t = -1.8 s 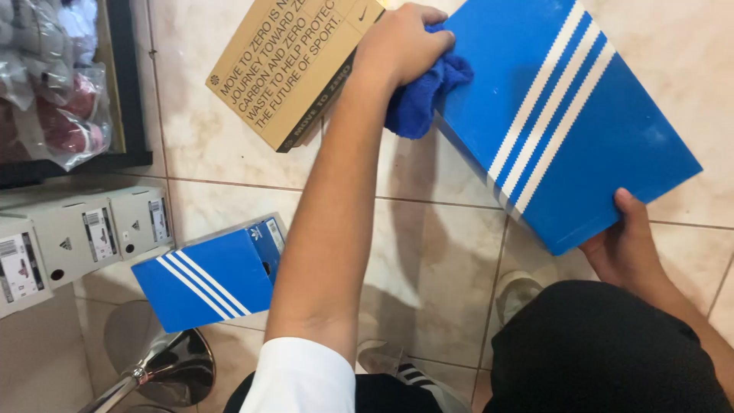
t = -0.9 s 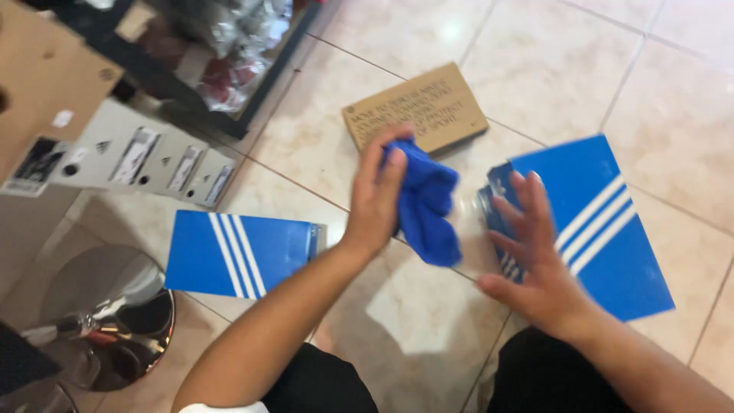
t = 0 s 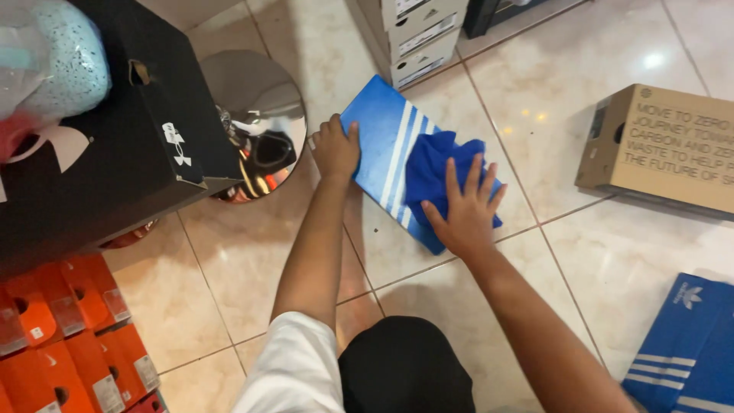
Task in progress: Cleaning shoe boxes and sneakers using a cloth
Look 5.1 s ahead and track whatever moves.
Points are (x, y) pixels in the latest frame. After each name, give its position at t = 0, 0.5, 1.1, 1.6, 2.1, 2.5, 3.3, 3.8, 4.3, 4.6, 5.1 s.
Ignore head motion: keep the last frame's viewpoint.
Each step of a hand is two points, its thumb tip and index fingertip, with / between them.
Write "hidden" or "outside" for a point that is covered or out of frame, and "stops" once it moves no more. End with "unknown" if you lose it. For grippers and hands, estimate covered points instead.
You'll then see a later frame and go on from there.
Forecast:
blue cleaning cloth: (442, 178) (518, 200) (528, 193) (535, 208) (477, 184) (495, 196) (454, 269) (498, 200) (526, 261) (533, 232) (555, 178)
blue Adidas shoe box: (401, 161) (457, 217) (472, 229) (491, 257) (493, 262) (494, 260) (494, 259) (486, 254) (486, 252) (485, 253) (463, 242)
left hand: (358, 125)/(340, 119) (396, 199)/(377, 181) (406, 211)/(392, 197) (422, 219)/(411, 202) (426, 218)/(414, 202) (418, 214)/(415, 200) (420, 210)/(420, 200) (428, 212)/(415, 195) (432, 210)/(416, 198) (431, 212)/(417, 200) (403, 236)/(382, 212)
right hand: (422, 204)/(449, 161) (502, 235)/(520, 193) (516, 219)/(540, 186) (532, 219)/(546, 229) (472, 195)/(486, 188) (475, 215)/(486, 176) (441, 307)/(426, 276) (486, 199)/(496, 197) (521, 312)/(517, 274) (525, 266)/(545, 222) (536, 200)/(567, 180)

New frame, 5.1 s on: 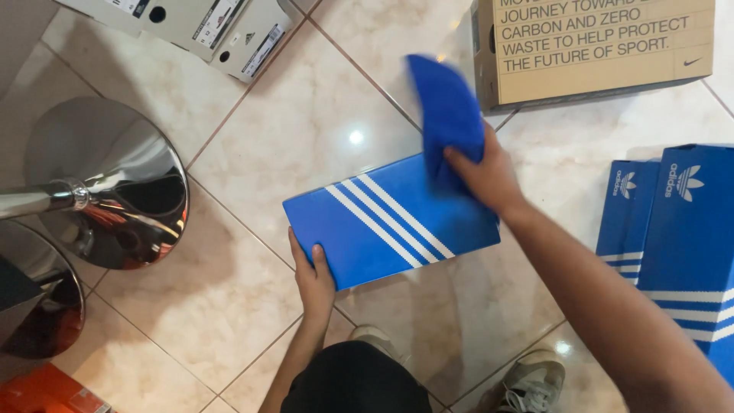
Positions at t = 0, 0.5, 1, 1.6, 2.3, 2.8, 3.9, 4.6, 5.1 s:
blue cleaning cloth: (450, 120) (502, 190) (433, 225) (430, 233) (420, 233) (430, 138) (346, 216) (501, 153) (526, 219)
blue Adidas shoe box: (390, 220) (388, 209) (399, 171) (392, 167) (347, 151) (369, 172) (375, 196) (425, 196) (431, 190)
left hand: (318, 245)/(290, 227) (331, 248)/(289, 232) (351, 191)/(332, 168) (346, 189)/(325, 169) (383, 196)/(366, 153) (400, 224)/(394, 177) (339, 226)/(305, 198) (517, 201)/(524, 157) (531, 278)/(542, 237)
right hand: (437, 155)/(465, 117) (491, 185)/(516, 179) (407, 250)/(429, 238) (401, 263)/(409, 251) (388, 248)/(402, 249) (420, 173)/(431, 155) (401, 217)/(427, 171) (610, 170)/(565, 106) (589, 172)/(570, 142)

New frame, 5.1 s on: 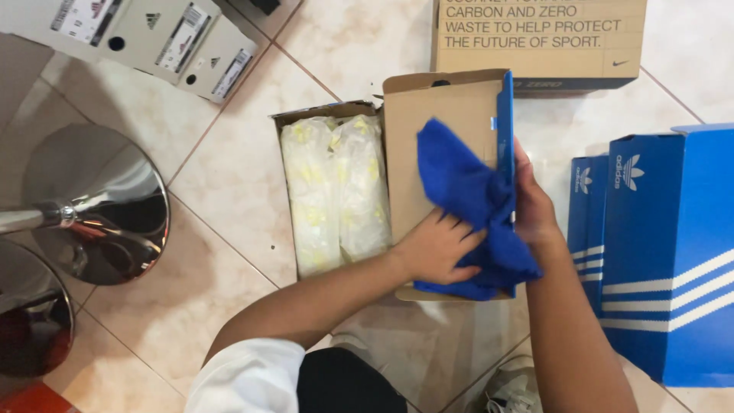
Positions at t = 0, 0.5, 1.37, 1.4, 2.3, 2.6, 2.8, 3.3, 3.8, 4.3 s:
blue cleaning cloth: (476, 212) (477, 212) (468, 148) (470, 141) (249, 241) (313, 262) (320, 266) (343, 289) (315, 294) (274, 224)
blue Adidas shoe box: (390, 189) (394, 189) (409, 199) (407, 198) (342, 184) (339, 183) (339, 186) (343, 192) (310, 206) (343, 145)
left hand: (483, 270)/(492, 229) (472, 270)/(485, 236) (474, 173)/(484, 133) (477, 159)/(484, 117) (244, 222)/(241, 224) (320, 210)/(317, 215) (319, 215)/(323, 214) (351, 279)/(322, 234) (306, 246)/(307, 222) (257, 169)/(268, 147)
right hand: (532, 163)/(519, 138) (531, 172)/(526, 146) (537, 185)/(535, 155) (538, 185)/(536, 154) (324, 237)/(323, 197) (380, 186)/(389, 147) (369, 185)/(409, 164) (423, 221)/(429, 174) (360, 211)/(381, 160) (397, 141)/(419, 140)

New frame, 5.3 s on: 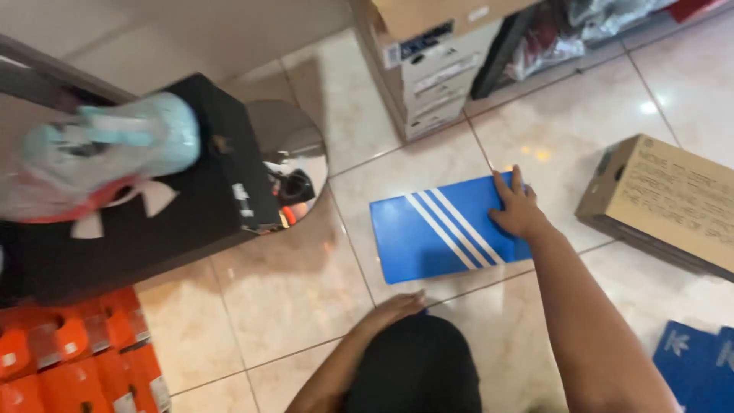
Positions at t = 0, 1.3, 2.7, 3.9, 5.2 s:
blue cleaning cloth: (422, 311) (309, 187) (396, 182) outside outside
large blue Adidas shoe box: (718, 373) (718, 373) (718, 373) outside outside
blue Adidas shoe box: (453, 229) (331, 125) stops
left hand: (412, 292)/(422, 294) (314, 156)/(302, 147) (418, 176)/(418, 165) outside/(660, 321) (165, 326)/(208, 274)
right hand: (491, 213)/(496, 174) (373, 149)/(391, 155) (690, 369)/(662, 321) outside outside/(505, 389)

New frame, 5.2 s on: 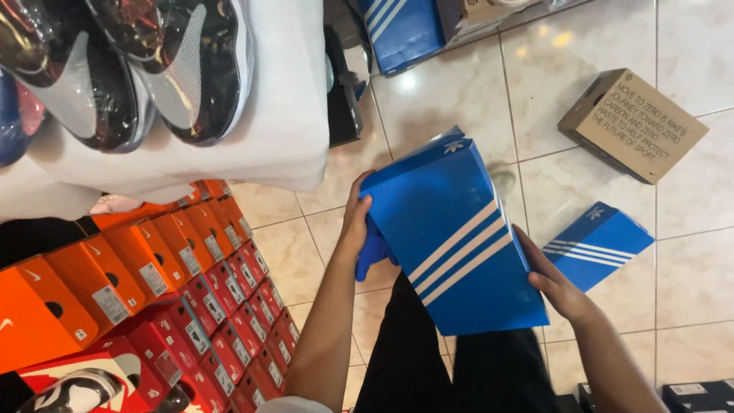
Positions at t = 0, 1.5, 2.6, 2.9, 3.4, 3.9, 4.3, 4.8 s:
blue cleaning cloth: (373, 249) (390, 145) (405, 108) (405, 90) (424, 127) (491, 271) outside outside
large blue Adidas shoe box: (455, 235) (414, 76) (410, 36) (407, 30) outside stops
left hand: (374, 198)/(373, 172) (402, 98)/(372, 84) (403, 79)/(381, 79) (394, 55)/(370, 60) (409, 121)/(413, 118) (494, 311)/(485, 260) outside outside
right hand: (526, 276)/(516, 230) (447, 95)/(452, 76) (444, 71)/(461, 78) (439, 47)/(439, 53) (413, 148)/(430, 124) (487, 289)/(501, 251) outside/(693, 410) outside

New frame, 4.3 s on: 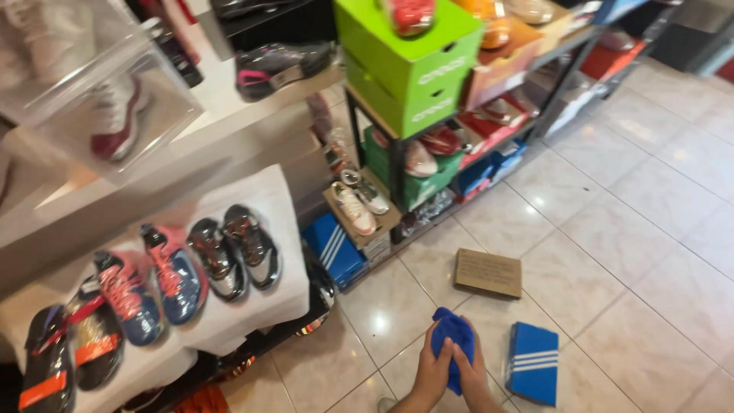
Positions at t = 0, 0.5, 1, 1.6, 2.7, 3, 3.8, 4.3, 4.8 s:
blue cleaning cloth: (454, 342) (620, 370) (659, 388) (610, 339) (549, 348) (536, 350) (551, 363) (544, 351) (535, 347)
left hand: (449, 342)/(444, 323) (623, 371)/(609, 342) (669, 385)/(656, 357) (614, 332)/(609, 310) (525, 324)/(524, 319) (525, 320)/(524, 317) (528, 316)/(520, 316) (522, 321)/(517, 320) (523, 321)/(519, 322)
right hand: (455, 346)/(463, 321) (612, 383)/(624, 359) (650, 398)/(664, 378) (601, 352)/(621, 339) (531, 348)/(560, 352) (502, 344)/(521, 335) (552, 364)/(550, 369) (532, 362)/(548, 352) (507, 349)/(521, 337)

